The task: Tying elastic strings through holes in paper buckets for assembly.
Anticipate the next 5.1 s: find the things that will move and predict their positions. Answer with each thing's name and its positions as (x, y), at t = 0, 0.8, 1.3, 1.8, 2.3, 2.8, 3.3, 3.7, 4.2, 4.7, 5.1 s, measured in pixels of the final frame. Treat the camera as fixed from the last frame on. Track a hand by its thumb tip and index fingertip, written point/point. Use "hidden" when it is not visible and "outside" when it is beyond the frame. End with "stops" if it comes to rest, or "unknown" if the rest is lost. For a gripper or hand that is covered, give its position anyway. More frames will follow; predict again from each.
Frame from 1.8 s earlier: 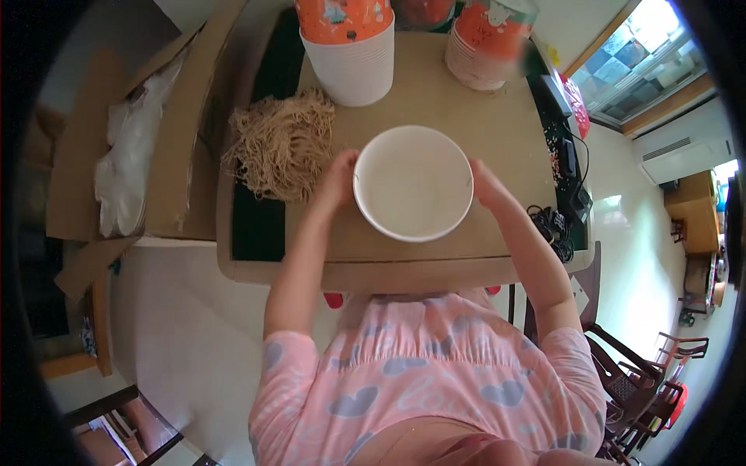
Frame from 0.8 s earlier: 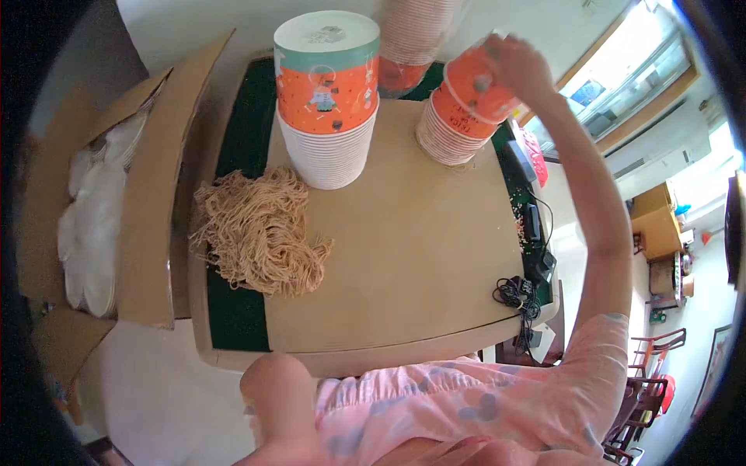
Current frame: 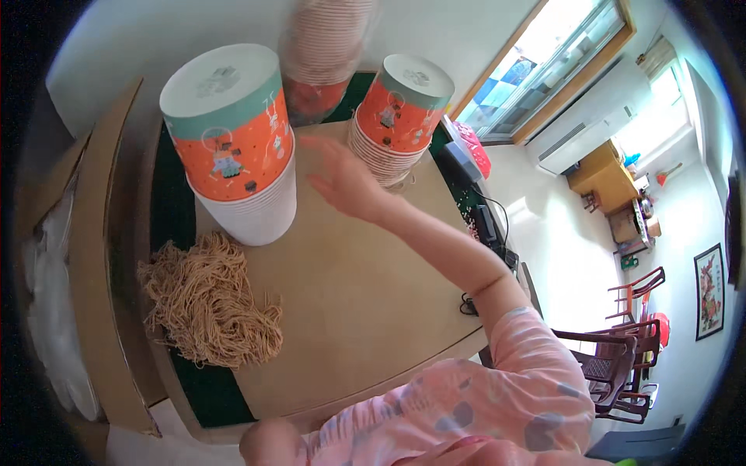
orange Halloween paper bucket: (228, 122) (219, 120) (214, 67) (188, 43) (336, 335) (341, 335) (334, 344) (346, 349) (354, 329) (334, 319) (311, 314)
orange Halloween paper bucket: hidden hidden hidden hidden hidden (348, 344) (350, 340) (391, 239) (345, 206) stops
orange Halloween paper bucket: hidden hidden hidden hidden hidden (352, 374) (359, 375) (418, 265) (369, 201) (459, 276) (394, 286)
orange Halloween paper bucket: hidden hidden hidden hidden (347, 362) (389, 334) (409, 324) (472, 199) (421, 135) (495, 218) (430, 254)
left hand: outside (165, 171)/(171, 161) (142, 134)/(141, 120) (63, 152)/(70, 97) (285, 409)/(248, 357) (299, 402)/(292, 379) (314, 390)/(305, 370) (338, 384)/(308, 366) (347, 372)/(346, 367) (323, 365)/(323, 357) (261, 376)/(249, 366)
right hand: (313, 180)/(305, 139) (290, 193)/(287, 137) unknown

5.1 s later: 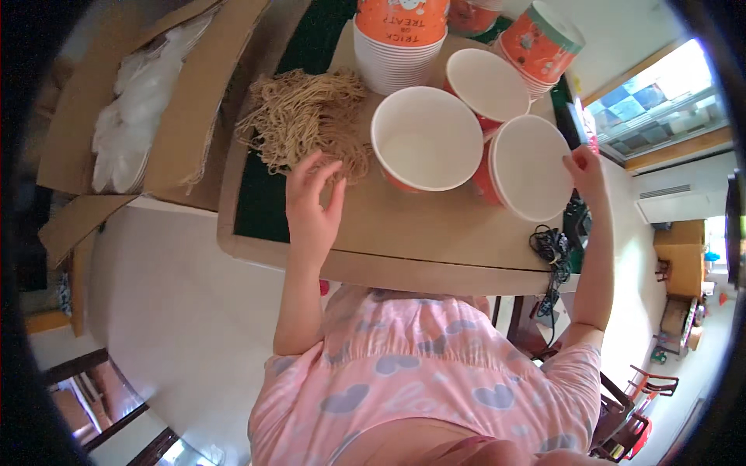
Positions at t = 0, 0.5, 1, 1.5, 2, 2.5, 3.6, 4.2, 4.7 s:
orange Halloween paper bucket: (492, 172) (509, 172) (531, 167) stops
orange Halloween paper bucket: (530, 168) (553, 156) (583, 166) (463, 236) (455, 232) (455, 232) (455, 232) (471, 236) (464, 199)
tan elastic string: hidden hidden hidden hidden (292, 125) (87, 163) (441, 311) (494, 270) (473, 278)
left hand: (340, 182)/(337, 165) (317, 174)/(313, 168) (324, 143)/(320, 138) (305, 137)/(295, 139) (299, 125)/(295, 123) unknown
right hand: (564, 157)/(570, 163) (587, 152)/(583, 152) (643, 166)/(636, 158) (514, 224)/(515, 211) (530, 230)/(530, 212) (545, 243)/(546, 231) (451, 317)/(453, 310) (495, 270)/(501, 269) (486, 234)/(490, 231)

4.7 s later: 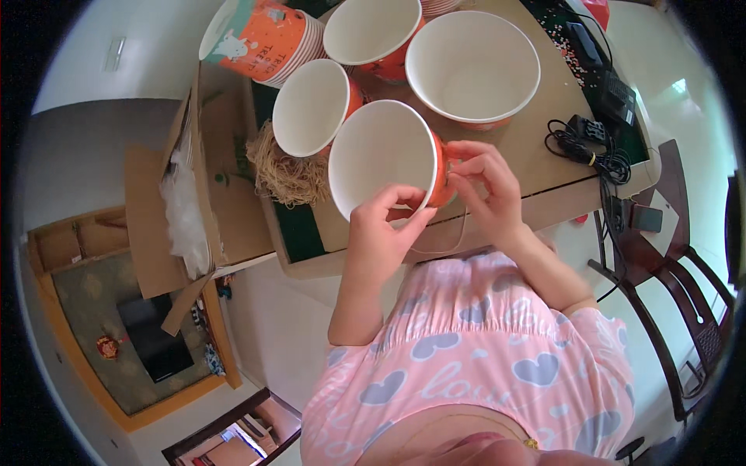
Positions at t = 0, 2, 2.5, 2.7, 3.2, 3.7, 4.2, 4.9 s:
orange Halloween paper bucket: (388, 162) (391, 154) (380, 178) (386, 174) (373, 164) (378, 178) stops
tan elastic string: (459, 233) (440, 166) (423, 227) (427, 240) (421, 232) (421, 233) (415, 203) (433, 194)
left hand: (428, 210)/(420, 200) (411, 164)/(410, 164) (414, 171)/(417, 172) (404, 170)/(400, 166) (410, 248)/(401, 241) (427, 252)/(423, 249) (410, 194)/(412, 191) (427, 191)/(431, 189)
right hand: (456, 176)/(456, 171) (443, 184)/(449, 176) (419, 178)/(420, 163) (426, 182)/(430, 172) (402, 195)/(413, 188) (414, 205)/(419, 197) (425, 195)/(422, 190) (429, 170)/(422, 158)

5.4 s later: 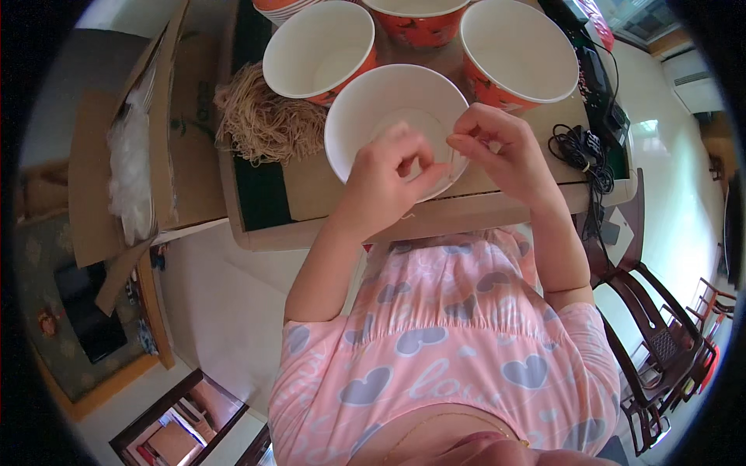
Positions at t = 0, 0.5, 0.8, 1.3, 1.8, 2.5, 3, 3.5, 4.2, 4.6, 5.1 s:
tan elastic string: (449, 157) (448, 159) (437, 159) (417, 140) (412, 158) (396, 165) (391, 164) (385, 160) (385, 156) (378, 156) (388, 147)
left hand: (440, 168)/(438, 160) (426, 162)/(439, 154) (418, 141)/(424, 154) (408, 141)/(416, 148) (403, 165)/(408, 147) (385, 169)/(384, 158) (380, 169)/(379, 163) (374, 166)/(374, 163) (378, 159)/(378, 154) (371, 149)/(368, 148) (380, 147)/(374, 142)
right hand: (456, 143)/(459, 141) (447, 147)/(448, 141) (442, 148)/(445, 140) (430, 157)/(428, 139) (426, 159)/(432, 152) (409, 171)/(410, 160) (405, 169)/(408, 162) (401, 166)/(404, 158) (394, 166)/(397, 162) (391, 167)/(398, 166) (398, 159)/(400, 152)

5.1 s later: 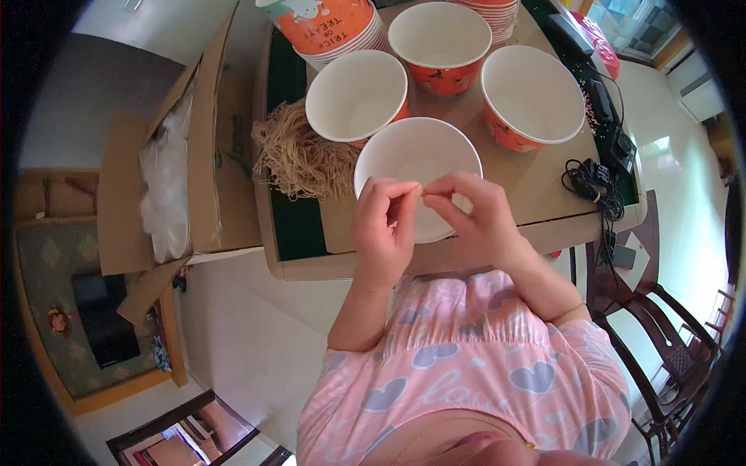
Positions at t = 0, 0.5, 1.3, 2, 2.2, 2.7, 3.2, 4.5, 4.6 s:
orange Halloween paper bucket: (418, 176) (418, 176) (418, 176) (425, 181) (435, 176) (441, 172) stops
tan elastic string: (421, 190) (462, 217) (510, 212) (386, 197) (365, 209) (379, 202) (433, 229) (439, 243) (446, 244)
left hand: (414, 190)/(409, 185) (447, 216)/(442, 219) (492, 220)/(491, 227) (310, 266)/(336, 274) (330, 244)/(349, 258) (354, 220)/(371, 224) (426, 249)/(435, 255) (444, 277)/(445, 274) (448, 275)/(449, 272)
right hand: (430, 200)/(431, 194) (469, 218)/(470, 209) (488, 206)/(492, 193) (457, 124)/(443, 111) (425, 115)/(409, 114) (433, 258)/(422, 246) (467, 274)/(456, 262) (484, 253)/(478, 250) (485, 255)/(478, 249)

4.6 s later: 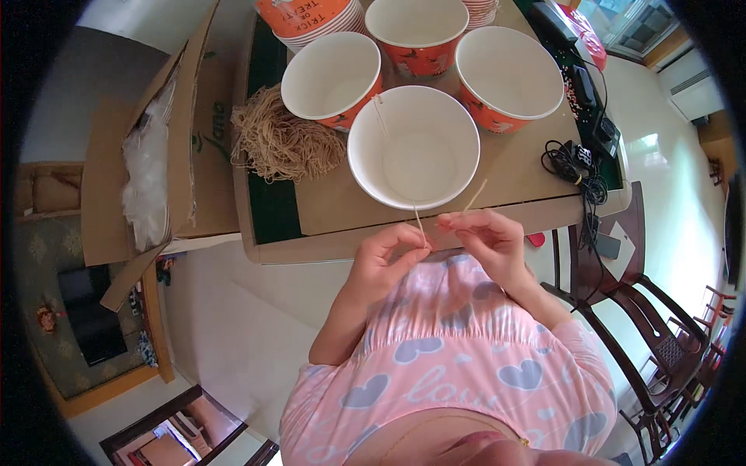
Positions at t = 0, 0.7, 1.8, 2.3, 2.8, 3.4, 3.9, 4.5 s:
orange Halloween paper bucket: (414, 148) (412, 146) (412, 130) (410, 139) (405, 144) (410, 142) stops
tan elastic string: (420, 221) (443, 228) (443, 171) (444, 179) (441, 183) (448, 193) (448, 172) (459, 164)
left hand: (422, 254)/(423, 251) (433, 210)/(440, 186) (450, 171)/(447, 158) (452, 176)/(447, 164) (451, 176)/(446, 163) (445, 162)/(448, 153) (444, 160)/(444, 158) (446, 194)/(437, 173)
right hand: (461, 233)/(452, 226) (473, 240)/(470, 221) (463, 176)/(466, 162) (461, 178)/(466, 168) (471, 178)/(473, 168) (467, 177)/(469, 167) (468, 178)/(472, 165) (470, 154)/(473, 148)

